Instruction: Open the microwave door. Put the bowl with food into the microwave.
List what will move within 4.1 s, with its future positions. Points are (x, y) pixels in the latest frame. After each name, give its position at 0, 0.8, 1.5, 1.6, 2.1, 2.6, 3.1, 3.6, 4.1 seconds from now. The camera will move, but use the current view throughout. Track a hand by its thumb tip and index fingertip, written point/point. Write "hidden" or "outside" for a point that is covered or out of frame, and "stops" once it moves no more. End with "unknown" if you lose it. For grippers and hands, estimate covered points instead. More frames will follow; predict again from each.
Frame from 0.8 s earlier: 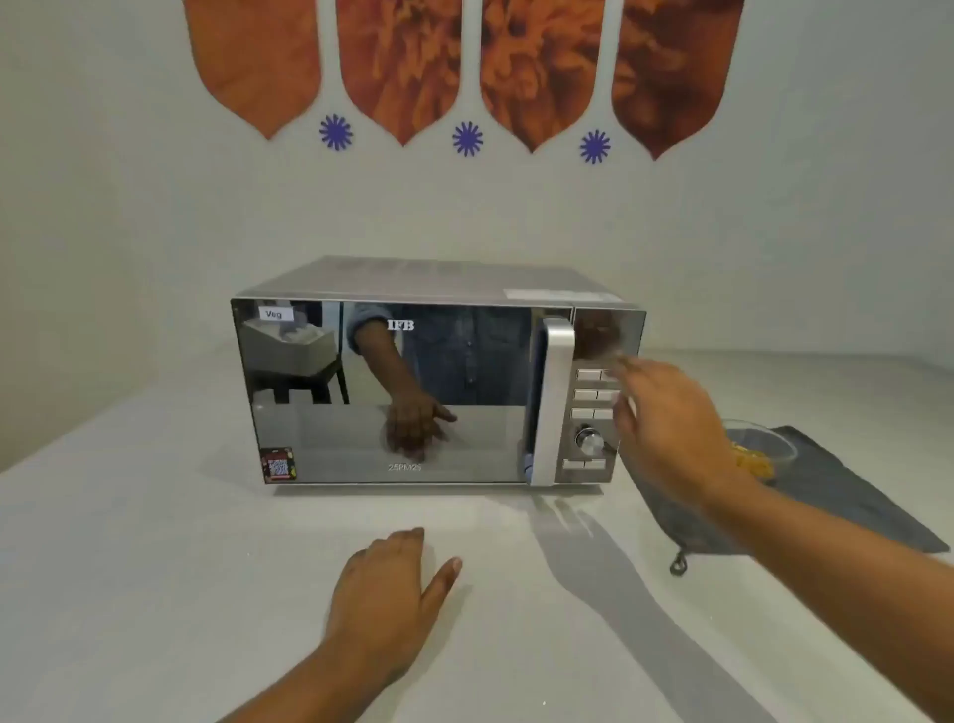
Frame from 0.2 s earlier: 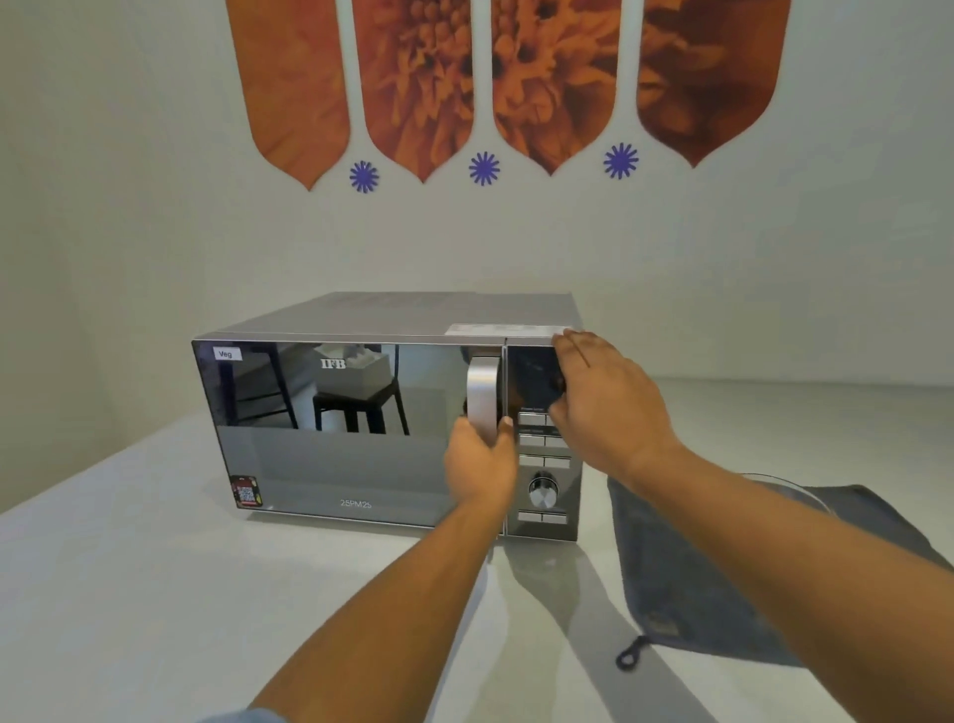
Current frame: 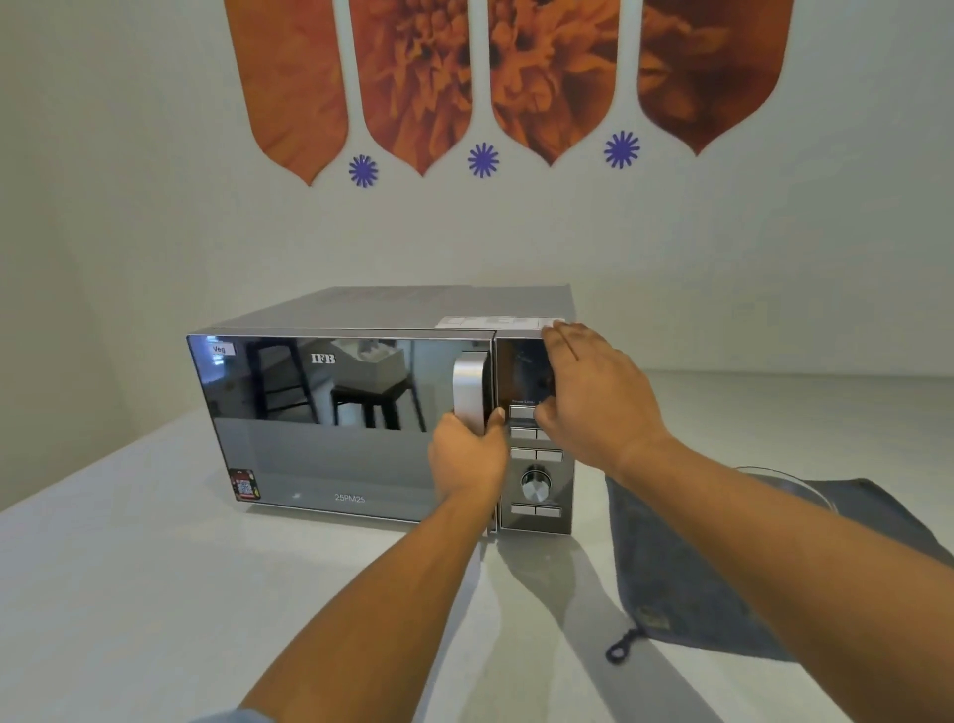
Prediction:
mirrored microwave door: (343, 426) (243, 503) (184, 496) stops
glass bowl with yellow food: (787, 486) (787, 486) (787, 486) (787, 486) (787, 486) (769, 508) (772, 510) (622, 586) (434, 500)
left hand: (495, 409)/(482, 430) (6, 636)/(77, 666) outside outside/(57, 679) (478, 652)/(460, 593) (477, 651)/(457, 589) (482, 652)/(461, 590) (492, 673)/(457, 576) (447, 550)/(386, 449)
right hand: (544, 398)/(552, 330) (528, 405)/(549, 341) (477, 529)/(502, 441) (473, 587)/(500, 495) (500, 694)/(530, 611) (734, 525)/(791, 485) (759, 523)/(795, 530) (637, 660)/(653, 624) (425, 534)/(436, 479)

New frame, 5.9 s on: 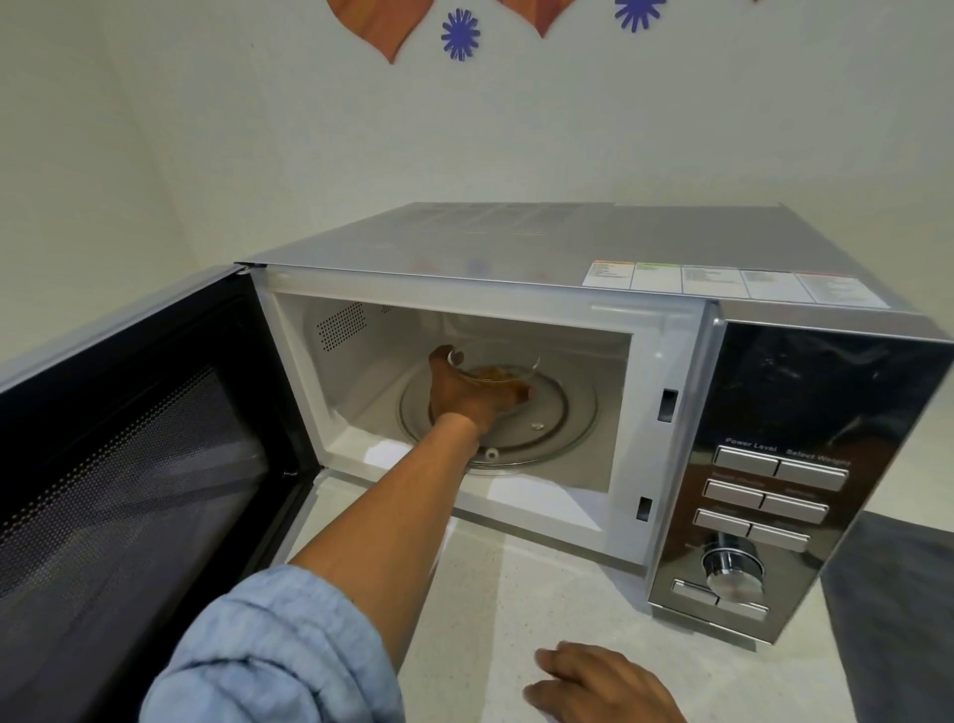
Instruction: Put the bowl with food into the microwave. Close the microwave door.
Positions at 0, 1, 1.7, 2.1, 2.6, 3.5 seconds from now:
mirrored microwave door: (127, 492) (127, 492) (127, 492) (249, 498) (465, 430) (486, 397)
left hand: (532, 374)/(470, 351) (530, 688)/(473, 581) unknown
right hand: (526, 694)/(537, 620) outside/(521, 701) outside/(516, 675) (635, 627)/(627, 556) (857, 286)/(799, 313) (603, 411)/(810, 363)

